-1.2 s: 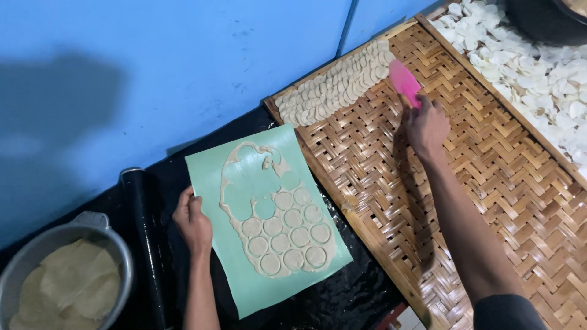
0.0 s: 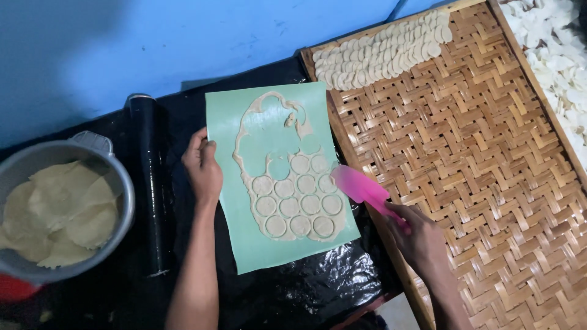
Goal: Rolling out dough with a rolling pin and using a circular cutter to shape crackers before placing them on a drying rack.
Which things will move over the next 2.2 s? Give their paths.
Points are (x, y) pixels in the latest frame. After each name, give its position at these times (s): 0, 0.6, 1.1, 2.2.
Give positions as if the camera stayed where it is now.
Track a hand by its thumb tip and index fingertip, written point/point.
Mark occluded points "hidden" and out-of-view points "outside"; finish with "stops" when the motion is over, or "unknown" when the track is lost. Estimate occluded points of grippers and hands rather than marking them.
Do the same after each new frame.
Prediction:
pink plastic spatula: (363, 190) (356, 190) (427, 119) (475, 59)
round cut dough piece: (327, 183) (325, 180) (405, 95) hidden
right hand: (386, 220)/(389, 205) (385, 219)/(381, 210) (437, 157)/(435, 149) (477, 91)/(485, 79)

